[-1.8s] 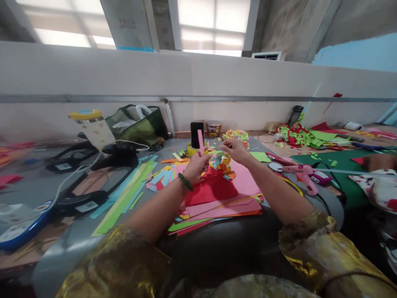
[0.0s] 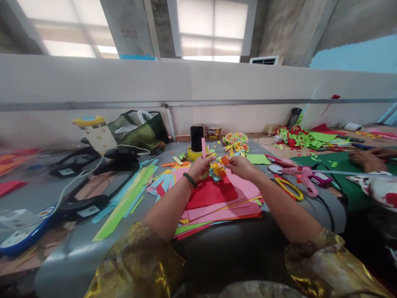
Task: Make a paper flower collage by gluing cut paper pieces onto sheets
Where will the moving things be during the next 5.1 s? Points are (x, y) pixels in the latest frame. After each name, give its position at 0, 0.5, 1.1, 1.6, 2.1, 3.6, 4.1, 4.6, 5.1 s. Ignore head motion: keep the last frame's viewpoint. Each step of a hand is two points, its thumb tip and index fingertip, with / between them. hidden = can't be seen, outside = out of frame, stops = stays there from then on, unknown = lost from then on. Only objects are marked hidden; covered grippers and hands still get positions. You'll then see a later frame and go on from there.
pink paper strip: (203, 149) (220, 154) (215, 150) (213, 151) hidden (214, 154) (212, 152) (213, 149) (223, 150)
string of folded colorful paper pieces: (218, 171) (224, 173) (225, 172) (227, 176) (219, 174) (222, 179) stops
long green paper strip: hidden (218, 174) (219, 176) (209, 175) hidden (147, 208) stops
left hand: (219, 158)/(212, 157) (224, 166)/(221, 168) (226, 163)/(223, 162) (223, 165)/(215, 168) unknown
right hand: (224, 166)/(228, 172) (223, 157)/(228, 160) (237, 157)/(241, 161) (231, 172)/(231, 175) (224, 184)/(223, 189) outside unknown

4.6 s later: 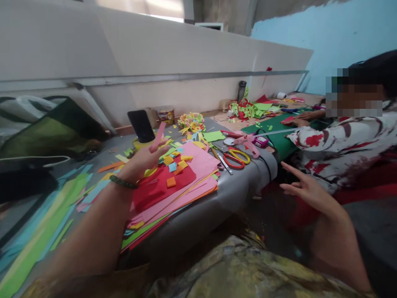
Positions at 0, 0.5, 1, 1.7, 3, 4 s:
pink paper strip: (158, 137) (166, 135) (162, 139) (165, 142) (157, 132) (164, 155)
left hand: (175, 145)/(172, 144) (183, 150)/(188, 155) (186, 156)/(176, 164) (189, 161)/(180, 166) (170, 139)/(177, 151) (170, 141)/(172, 151)
right hand: (279, 184)/(275, 169) (230, 171)/(229, 170) (198, 135)/(182, 149) (185, 162)/(180, 157) (239, 228)/(239, 219) (163, 136)/(166, 135)

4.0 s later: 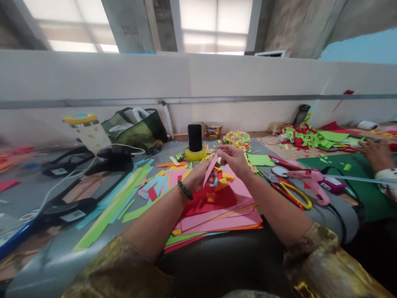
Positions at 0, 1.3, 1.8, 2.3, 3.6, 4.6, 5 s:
pink paper strip: (210, 168) (207, 156) (220, 163) (219, 163) (215, 171) (206, 167) (208, 169)
left hand: (219, 156)/(218, 166) (225, 165)/(219, 169) (231, 166)/(230, 175) (224, 161)/(230, 174) (226, 160)/(235, 161) (213, 154)/(224, 165) (218, 159)/(227, 167)
right hand: (215, 151)/(216, 150) (271, 200)/(264, 201) unknown

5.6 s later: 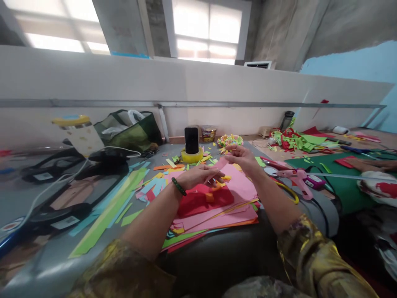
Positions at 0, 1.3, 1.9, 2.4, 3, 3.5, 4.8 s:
pink paper strip: (220, 165) (230, 188) (227, 189) stops
long green paper strip: (135, 216) (194, 176) (192, 176) (195, 157) (198, 174) (191, 172) (115, 210)
left hand: (224, 171)/(224, 179) (206, 163)/(199, 168) (199, 178)/(194, 172) (186, 162)/(185, 167) (208, 165)/(209, 162) (199, 163)/(201, 164) (125, 186)/(124, 194)
right hand: (221, 157)/(223, 151) (231, 176)/(227, 172) (231, 181)/(231, 179) (228, 168)/(232, 171) (226, 155)/(225, 156) (231, 150)/(226, 153) (230, 150)/(230, 157)

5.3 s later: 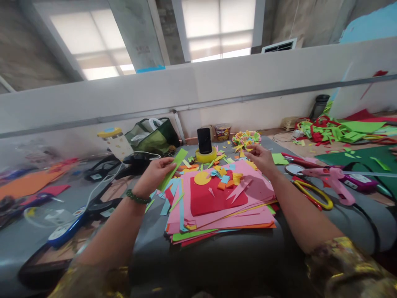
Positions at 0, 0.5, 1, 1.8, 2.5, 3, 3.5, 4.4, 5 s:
long green paper strip: (130, 213) (117, 222) stops
short green paper strip: (174, 167) (212, 175) (207, 176) (216, 167) (213, 166) (210, 174) (207, 181) (214, 168) (210, 180)
left hand: (181, 164)/(179, 163) (215, 172)/(216, 167) (217, 175)/(214, 177) (217, 174)/(211, 175) (211, 170)/(206, 173) (205, 160)/(209, 179) (214, 169)/(218, 187) (220, 169)/(214, 180) (221, 169)/(215, 180)
right hand: (241, 152)/(245, 151) (248, 146)/(254, 150) (211, 170)/(220, 172) (233, 145)/(226, 165) (223, 163)/(226, 163) (224, 165)/(219, 164) (221, 175)/(215, 172) (217, 164)/(218, 161) (221, 153)/(220, 160)

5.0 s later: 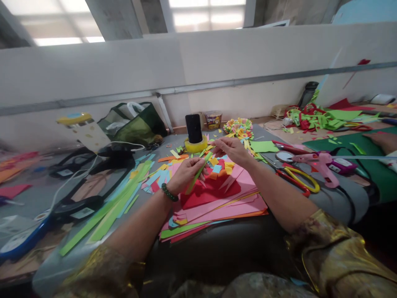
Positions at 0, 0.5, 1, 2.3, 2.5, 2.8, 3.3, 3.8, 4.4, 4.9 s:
short green paper strip: (200, 171) (200, 174) (201, 172) (198, 179) (200, 175) (204, 170) (209, 161) (209, 160) stops
right hand: (212, 141)/(211, 149) (206, 156)/(208, 152) (209, 154)/(210, 149) (205, 161)/(205, 156) (208, 157)/(207, 152) (210, 154)/(211, 148) (217, 145)/(219, 140) stops

